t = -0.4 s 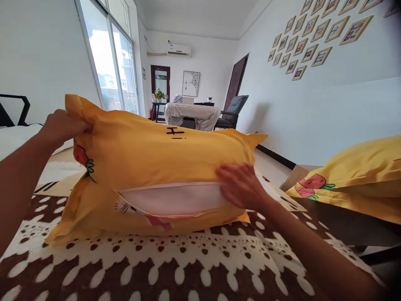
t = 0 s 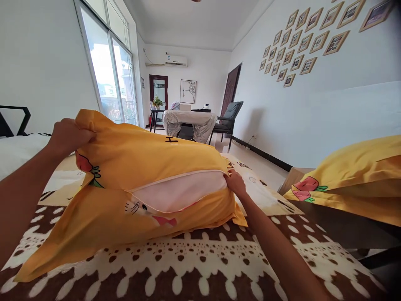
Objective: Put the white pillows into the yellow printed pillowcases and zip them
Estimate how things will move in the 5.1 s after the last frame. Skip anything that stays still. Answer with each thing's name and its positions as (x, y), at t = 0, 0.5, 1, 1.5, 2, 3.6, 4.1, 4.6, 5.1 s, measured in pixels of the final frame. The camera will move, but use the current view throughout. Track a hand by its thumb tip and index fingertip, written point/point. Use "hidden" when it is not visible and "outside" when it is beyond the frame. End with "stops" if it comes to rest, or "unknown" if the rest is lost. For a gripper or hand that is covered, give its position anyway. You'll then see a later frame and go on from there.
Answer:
yellow rabbit-print pillowcase: (154, 176) (137, 174) (155, 173) (180, 198) (175, 197) (162, 174) (165, 166) (161, 172) (158, 165)
white pillow: (175, 191) (160, 179) (166, 175) (197, 167) (197, 169) hidden (167, 184) (166, 193) (178, 181)
right hand: (225, 174)/(228, 173) (241, 145)/(238, 143) (235, 145)/(232, 140) (229, 167)/(226, 168) (213, 181)/(219, 182) (228, 107)/(226, 125) (200, 189)/(203, 187) (198, 201)/(199, 199) (211, 156)/(211, 158)

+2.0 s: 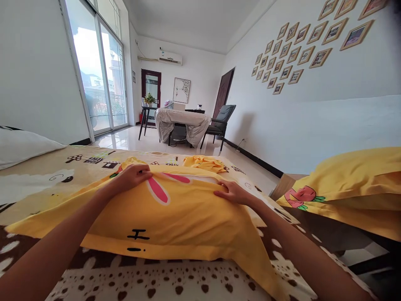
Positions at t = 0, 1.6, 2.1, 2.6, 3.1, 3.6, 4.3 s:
yellow rabbit-print pillowcase: (172, 213) (160, 191) (160, 175) (155, 180) (153, 175) (158, 187) (154, 190)
white pillow: (197, 179) hidden (163, 196) (160, 206) (177, 195) (176, 222) (175, 230)
left hand: (151, 176)/(143, 180) (122, 146)/(105, 152) (126, 181)/(126, 184) (133, 188)/(125, 194) (111, 218)/(119, 221) (139, 224)/(136, 221) (134, 231)/(126, 237)
right hand: (215, 193)/(221, 192) (244, 113)/(238, 133) (199, 200)/(202, 198) (196, 213)/(197, 211) (215, 166)/(214, 168) (226, 211)/(223, 210) (230, 208)/(225, 207)

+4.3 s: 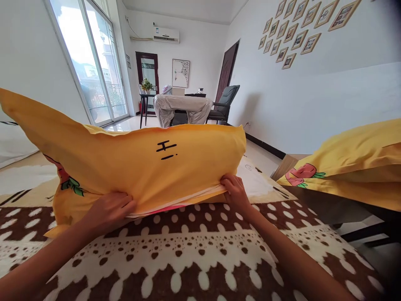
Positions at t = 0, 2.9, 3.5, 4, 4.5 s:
yellow rabbit-print pillowcase: (150, 171) (156, 182) (171, 175) (175, 168) (172, 173)
left hand: (133, 207)/(127, 212) (203, 163)/(193, 167) (199, 159)/(193, 166) (219, 168)/(226, 161) (214, 176)/(216, 170)

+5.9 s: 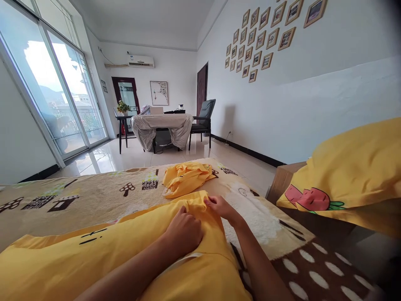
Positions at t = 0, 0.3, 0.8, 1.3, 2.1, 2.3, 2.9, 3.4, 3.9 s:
left hand: (199, 227)/(196, 233) (200, 221)/(199, 228) (203, 227)/(202, 231) (197, 225)/(198, 229) (198, 213)/(196, 216) (202, 213)/(200, 217) (208, 234)/(206, 236) (199, 221)/(200, 220) (189, 216)/(191, 219)
right hand: (201, 203)/(203, 207) (197, 212)/(196, 208) (205, 198)/(203, 199) (197, 211)/(196, 207) (204, 199)/(204, 198) (206, 199)/(205, 198) (200, 215)/(201, 213) (202, 207)/(204, 208) unknown

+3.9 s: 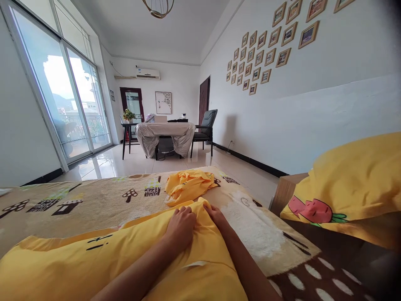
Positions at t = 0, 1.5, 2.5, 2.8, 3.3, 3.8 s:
left hand: (192, 223)/(194, 227) (198, 209)/(192, 217) (188, 202)/(188, 206) (191, 203)/(190, 209) (190, 206)/(191, 209) (198, 223)/(205, 218)

